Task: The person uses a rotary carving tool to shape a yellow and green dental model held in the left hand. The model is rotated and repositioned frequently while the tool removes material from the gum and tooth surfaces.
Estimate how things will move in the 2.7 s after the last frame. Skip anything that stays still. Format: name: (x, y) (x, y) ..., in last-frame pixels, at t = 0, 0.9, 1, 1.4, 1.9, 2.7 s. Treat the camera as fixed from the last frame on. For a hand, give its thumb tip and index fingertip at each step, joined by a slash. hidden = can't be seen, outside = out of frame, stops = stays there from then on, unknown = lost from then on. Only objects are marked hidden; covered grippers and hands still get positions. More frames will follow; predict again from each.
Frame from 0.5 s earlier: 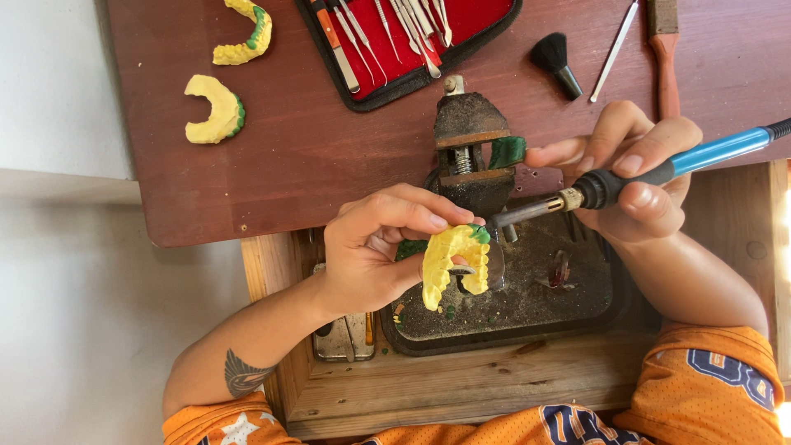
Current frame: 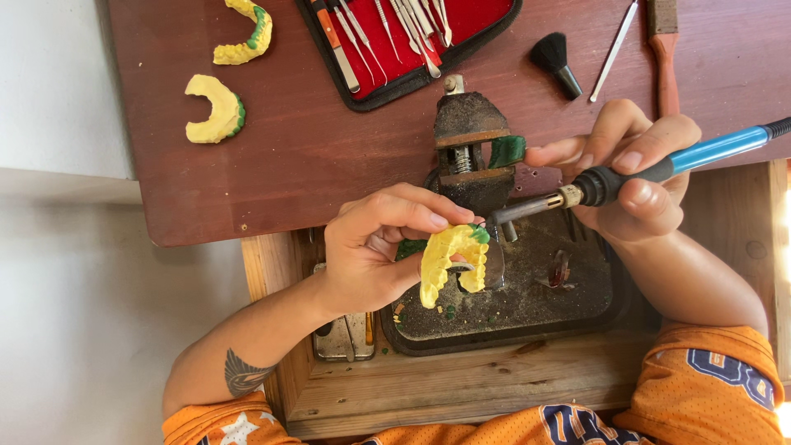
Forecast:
yellow and green dental model: (454, 252) (446, 252) (446, 252) (450, 272) (460, 269) (461, 267)
left hand: (453, 257)/(440, 227) (453, 254)/(447, 226) (451, 253)/(445, 226) (440, 281)/(437, 268) (452, 276)/(453, 288) (455, 274)/(456, 279)
right hand: (629, 187)/(628, 167) (631, 189)/(626, 170) (632, 187)/(627, 171) (642, 194)/(635, 179) (640, 208)/(635, 188) (633, 210)/(627, 190)

